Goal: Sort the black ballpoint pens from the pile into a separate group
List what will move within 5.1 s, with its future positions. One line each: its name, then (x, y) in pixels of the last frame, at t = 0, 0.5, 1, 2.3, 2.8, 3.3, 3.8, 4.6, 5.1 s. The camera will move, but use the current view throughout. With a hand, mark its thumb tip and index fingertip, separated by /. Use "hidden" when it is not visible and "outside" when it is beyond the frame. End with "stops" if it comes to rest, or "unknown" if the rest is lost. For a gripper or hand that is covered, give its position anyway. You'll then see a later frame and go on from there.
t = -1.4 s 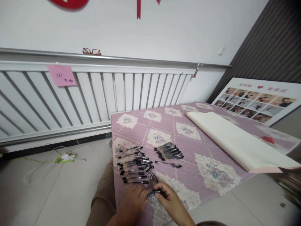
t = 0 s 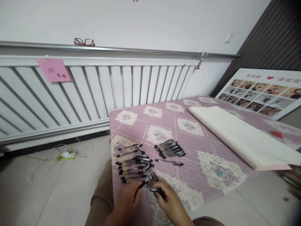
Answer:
left hand: (139, 190)/(144, 186) (142, 185)/(147, 181) (142, 184)/(146, 179) (143, 187)/(146, 186) (143, 187)/(146, 186) (143, 187)/(145, 186) (142, 187)/(145, 187) (142, 187)/(146, 186) (140, 187)/(148, 178)
right hand: (158, 193)/(153, 189) (156, 183)/(149, 178) (157, 177)/(154, 175) (153, 185)/(151, 184) (153, 181)/(153, 189) (152, 180)/(155, 189) (152, 180)/(153, 187) (154, 180)/(154, 184) (155, 182)/(153, 180)

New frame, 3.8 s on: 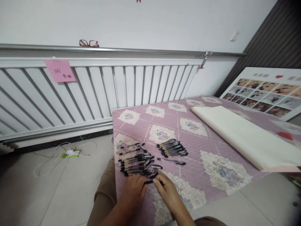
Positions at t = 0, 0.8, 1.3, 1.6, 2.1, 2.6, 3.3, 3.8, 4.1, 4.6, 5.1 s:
black ballpoint pen: (172, 161) (172, 161) (172, 161) (172, 161) (172, 161) (172, 161) (172, 161) (172, 161) (172, 161) (171, 161) (163, 168)
black ballpoint pen: (145, 183) (145, 182) (145, 182) (143, 183) (141, 183) (136, 183) (135, 184) (137, 179) stops
left hand: (144, 184)/(147, 184) (144, 184)/(148, 184) (143, 185)/(150, 176) (143, 186)/(150, 180) (150, 182)/(152, 183) (146, 183)/(147, 185) (142, 184)/(145, 182) (142, 179)/(145, 179) (142, 178)/(146, 178) (142, 179)/(146, 178) (143, 182)/(149, 179)
right hand: (154, 178)/(156, 185) (156, 178)/(156, 182) (157, 180)/(155, 178) (157, 181)/(154, 179) (157, 179)/(155, 180) (157, 180)/(155, 179) (159, 182)/(158, 180) (157, 178)/(154, 179) (157, 177)/(153, 176) (175, 165)/(176, 158) (167, 173)/(165, 169)

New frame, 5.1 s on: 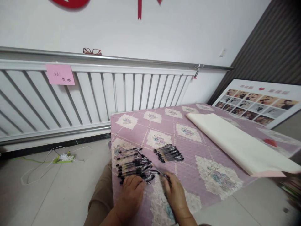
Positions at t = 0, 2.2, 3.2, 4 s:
black ballpoint pen: (160, 173) (139, 186) (141, 184) (143, 188)
right hand: (164, 178)/(161, 174) (159, 179)/(158, 179) (155, 190)/(150, 186) (151, 183)/(151, 189)

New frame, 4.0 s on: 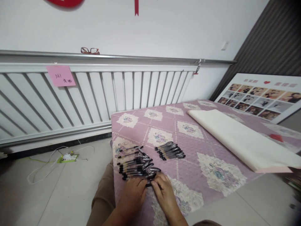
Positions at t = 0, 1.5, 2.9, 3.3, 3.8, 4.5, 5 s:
right hand: (152, 180)/(152, 187) (150, 183)/(151, 190) (151, 184)/(150, 183) (152, 182)/(151, 188) (152, 182)/(150, 186) (152, 184)/(151, 181) (152, 183)/(150, 186)

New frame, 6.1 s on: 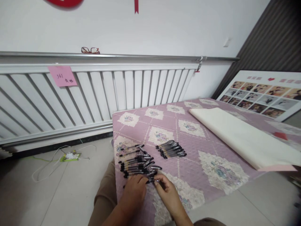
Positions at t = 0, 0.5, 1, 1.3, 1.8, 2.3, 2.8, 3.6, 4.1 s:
black ballpoint pen: (141, 183) (139, 184) (134, 185) (135, 184) (136, 186) (138, 178) (137, 180) (137, 180) hidden
black ballpoint pen: hidden hidden hidden hidden (176, 156) (176, 156) (177, 156) (174, 167) (157, 186)
left hand: (142, 184)/(149, 180) (146, 184)/(150, 183) (143, 186)/(145, 187) (146, 187)/(148, 188) (142, 187)/(145, 187) (145, 184)/(149, 184) (146, 191)/(150, 193) (146, 191)/(150, 192) (146, 189)/(151, 184)
right hand: (156, 180)/(154, 178) (152, 182)/(151, 182) (154, 182)/(153, 181) (153, 182)/(150, 179) (159, 182)/(156, 178) (167, 175)/(164, 173) (181, 157)/(187, 151) (179, 171)/(178, 169) (159, 183)/(158, 184)

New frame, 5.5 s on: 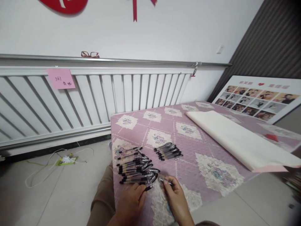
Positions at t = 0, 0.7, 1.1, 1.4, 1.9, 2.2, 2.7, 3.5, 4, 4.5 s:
right hand: (164, 180)/(162, 180) (158, 182)/(156, 178) (158, 184)/(159, 193) (154, 186)/(153, 192) (152, 187)/(152, 193) (153, 187)/(152, 191) (153, 188)/(152, 189) (153, 187)/(154, 194) (152, 188)/(151, 191) (155, 189)/(153, 191)

